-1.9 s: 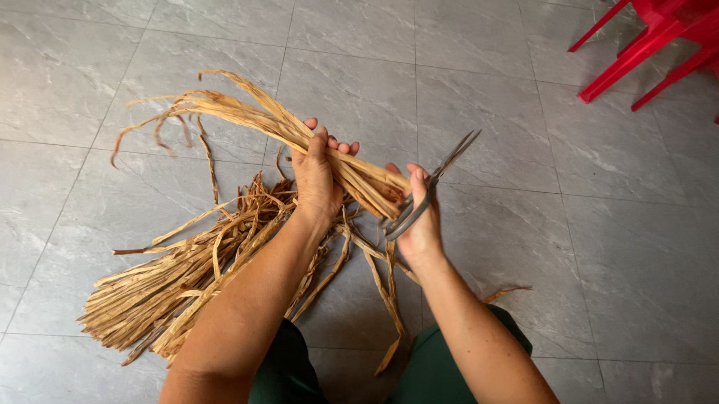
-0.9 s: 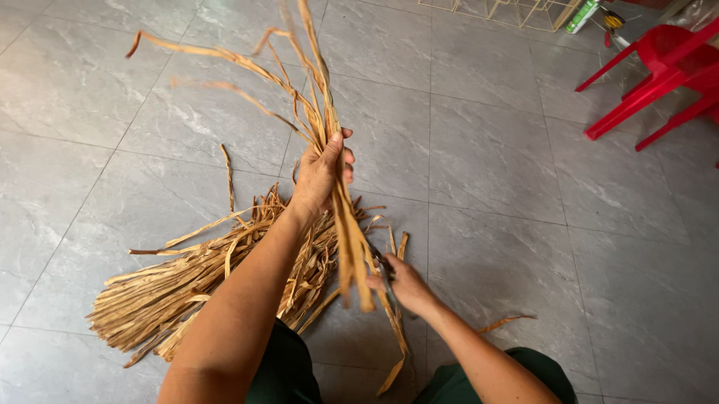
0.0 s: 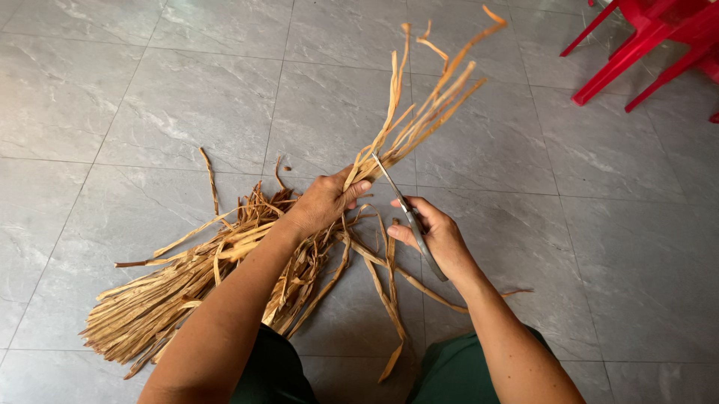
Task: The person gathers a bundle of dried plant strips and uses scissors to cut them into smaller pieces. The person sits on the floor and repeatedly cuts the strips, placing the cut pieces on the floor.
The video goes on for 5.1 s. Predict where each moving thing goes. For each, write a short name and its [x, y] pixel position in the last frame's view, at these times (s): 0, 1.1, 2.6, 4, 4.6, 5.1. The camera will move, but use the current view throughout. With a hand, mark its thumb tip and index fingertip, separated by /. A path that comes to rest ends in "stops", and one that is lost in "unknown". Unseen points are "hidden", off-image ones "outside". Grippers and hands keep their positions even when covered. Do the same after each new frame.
metal scissors: [409, 215] [412, 219] [460, 210] [445, 216] [454, 213] [457, 207]
bundle of dried plant strips: [354, 180] [356, 190] [350, 179] [335, 187] [333, 184] [341, 191]
left hand: [370, 186]/[367, 174] [373, 194]/[367, 181] [357, 181]/[357, 188] [341, 187]/[341, 192] [338, 184]/[335, 190] [346, 195]/[344, 196]
right hand: [389, 230]/[392, 207] [390, 231]/[395, 218] [435, 225]/[441, 203] [421, 231]/[431, 215] [430, 228]/[436, 216] [435, 224]/[437, 213]

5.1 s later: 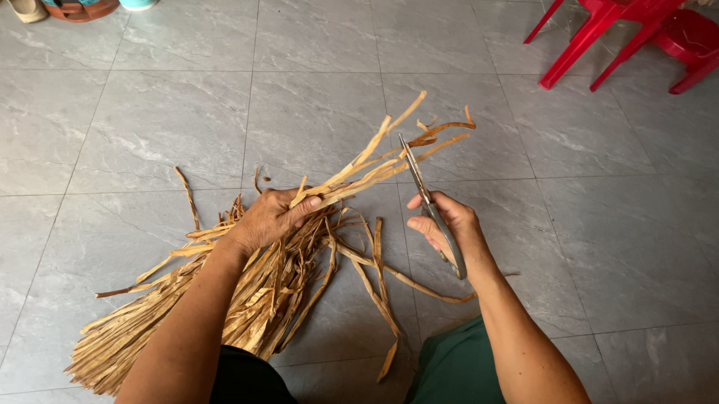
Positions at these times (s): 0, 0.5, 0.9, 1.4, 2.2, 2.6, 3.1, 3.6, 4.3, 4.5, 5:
metal scissors: [428, 202] [454, 198] [455, 193] [461, 189] [354, 224] [355, 238] [364, 242] [405, 212] [428, 190] [428, 185] [402, 187]
bundle of dried plant strips: [315, 198] [303, 190] [301, 191] [309, 200] [305, 173] [320, 173] [328, 160] [396, 169] [403, 163] [377, 154] [353, 158]
left hand: [319, 201]/[319, 202] [307, 194]/[309, 193] [302, 195]/[309, 193] [312, 203]/[316, 213] [327, 174]/[319, 195] [339, 173]/[334, 193] [352, 176]/[346, 160] [392, 250]/[379, 214] [385, 237]/[386, 230] [375, 215]/[373, 224] [365, 200]/[363, 213]
right hand: [409, 220]/[410, 209] [427, 208]/[427, 199] [443, 193]/[431, 188] [446, 190]/[438, 191] [327, 255]/[338, 217] [326, 247]/[336, 225] [335, 236]/[338, 218] [379, 195]/[377, 188] [409, 181]/[402, 178] [411, 179]/[407, 174] [386, 196]/[384, 184]

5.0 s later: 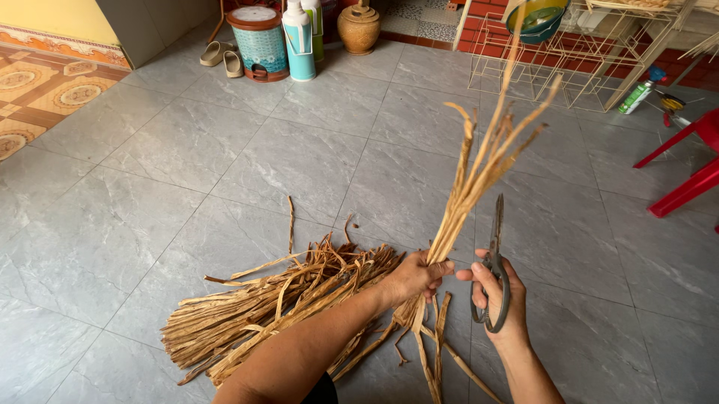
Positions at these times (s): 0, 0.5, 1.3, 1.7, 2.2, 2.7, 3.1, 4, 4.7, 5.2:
metal scissors: [493, 260] [489, 265] [449, 265] [632, 294] outside outside [685, 333] [487, 292] [424, 334] [409, 343]
bundle of dried plant strips: [452, 224] [423, 219] [417, 227] [602, 266] outside outside [592, 400] stops
small bunch of dried plant strips: [431, 359] [431, 359] [431, 359] [431, 359] [431, 359] [431, 359] [431, 359] [434, 348] [338, 201] [293, 229]
long dried plant strip: [467, 370] [467, 370] [467, 370] [467, 370] [467, 370] [467, 370] [467, 370] [467, 370] [396, 337] [391, 328]
left hand: [455, 263]/[448, 274] [440, 246]/[439, 258] [445, 253]/[463, 250] [454, 263]/[462, 263] [426, 268]/[432, 279] [413, 256]/[419, 262] [401, 270]/[408, 267] [433, 375]/[435, 368] [335, 181]/[339, 190] [303, 197]/[313, 201]
right hand: [477, 264]/[476, 253] [464, 269]/[473, 258] [439, 285]/[457, 266] [591, 294]/[622, 280] outside outside [635, 322]/[676, 311] [473, 300]/[491, 292] [418, 339]/[434, 323] [401, 327]/[398, 334]

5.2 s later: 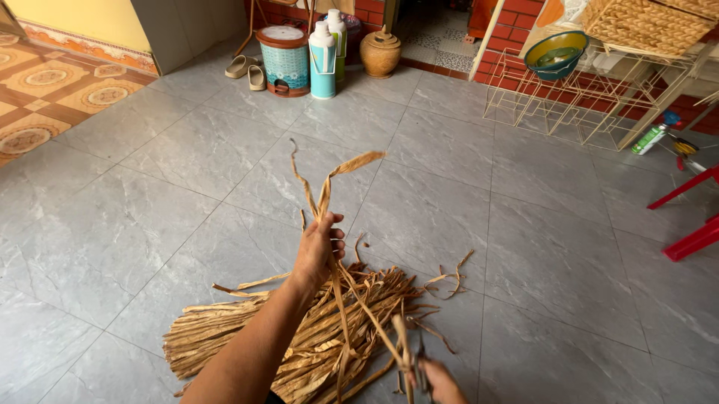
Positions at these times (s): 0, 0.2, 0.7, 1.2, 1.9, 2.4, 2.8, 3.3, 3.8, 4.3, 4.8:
metal scissors: [419, 370] [449, 315] [471, 272] [480, 278] [504, 282] [487, 278] [535, 281] [491, 284] [505, 275] [529, 277] [514, 275]
small bunch of dried plant strips: [328, 245] [325, 242] [404, 274] [396, 242] [419, 271] [433, 278] [421, 255] [465, 293] [450, 266] [449, 263] [476, 273]
long dried plant strip: [404, 353] [432, 330] [443, 262] [427, 261] [489, 244] [462, 266] [518, 256] [516, 285] [514, 235] [526, 267] hidden
left hand: [331, 213]/[340, 217] [326, 209]/[340, 215] [404, 238]/[422, 238] [405, 207]/[423, 223] [449, 278]/[452, 290] [456, 289]/[455, 295] [438, 241]/[452, 253] [485, 315]/[492, 299] [460, 275]/[458, 268] [454, 263]/[464, 267] [471, 290]/[478, 298]
right hand: [411, 353]/[408, 359] [436, 312]/[434, 319] [464, 281]/[463, 270] [467, 285]/[474, 282] [485, 279]/[500, 262] [464, 277]/[467, 269] [515, 268]/[514, 271] [480, 275]/[469, 276] [468, 278]/[483, 267] [503, 272]/[509, 272] [496, 265]/[493, 259]

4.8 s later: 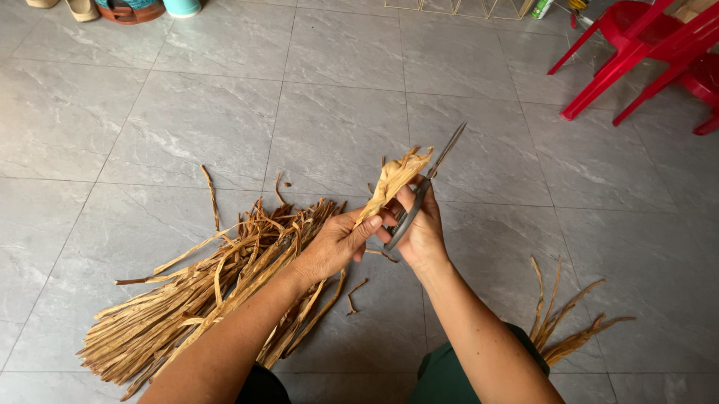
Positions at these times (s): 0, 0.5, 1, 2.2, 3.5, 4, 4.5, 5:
metal scissors: [422, 189] [433, 184] [462, 181] [381, 249] [419, 194] [415, 188] [387, 213] [383, 209]
small bunch of dried plant strips: [376, 202] [394, 204] [414, 231] [348, 226] [396, 188] [388, 185] [315, 164] [286, 187]
left hand: [380, 219]/[393, 221] [385, 234]/[390, 249] [271, 148]/[287, 136] [327, 169]/[344, 168] [394, 216]/[385, 199] [360, 178]/[391, 208] [284, 136]/[300, 134] [220, 133]/[242, 131]
right hand: [402, 184]/[400, 177] [415, 179]/[403, 172] [434, 176]/[434, 166] [354, 260]/[338, 223] [407, 167]/[399, 163] [407, 166]/[401, 158] [399, 173]/[397, 163] [367, 219]/[362, 200]

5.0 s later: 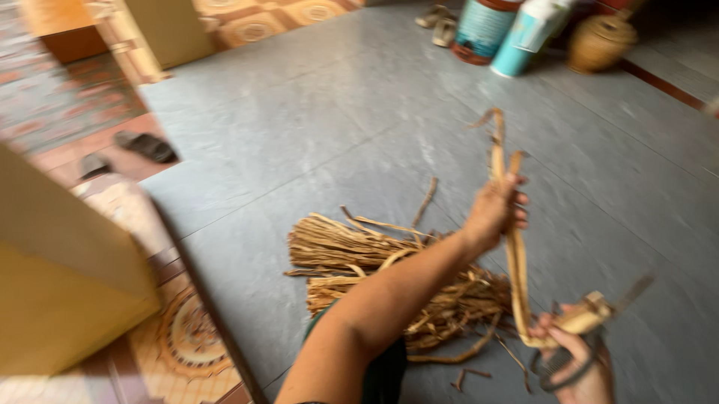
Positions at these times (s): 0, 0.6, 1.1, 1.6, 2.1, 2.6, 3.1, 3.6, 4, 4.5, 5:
metal scissors: [584, 339] [705, 385] [626, 368] [629, 368] [628, 367] [626, 367] [628, 371] outside [639, 380] [701, 398] [608, 373]
small bunch of dried plant strips: [515, 247] [540, 217] [590, 278] [587, 290] [588, 288] [590, 291] [592, 296] [537, 243] [540, 246] [535, 247] [524, 239]
left hand: [513, 176]/[524, 184] [562, 211]/[571, 215] [612, 288]/[606, 278] [609, 312]/[617, 282] [615, 301]/[612, 293] [611, 303]/[607, 294] [612, 305]/[602, 309] [568, 204]/[586, 220] [564, 199]/[589, 219] [560, 200]/[581, 221] [539, 178]/[565, 191]
right hand: [558, 331]/[566, 313] [645, 371]/[696, 348] [580, 371]/[610, 347] [585, 369]/[611, 350] [590, 362]/[600, 356] [586, 362]/[604, 358] [593, 364]/[605, 365] outside/[692, 386] [637, 367]/[602, 357] [702, 381]/[650, 371] [589, 354]/[572, 355]

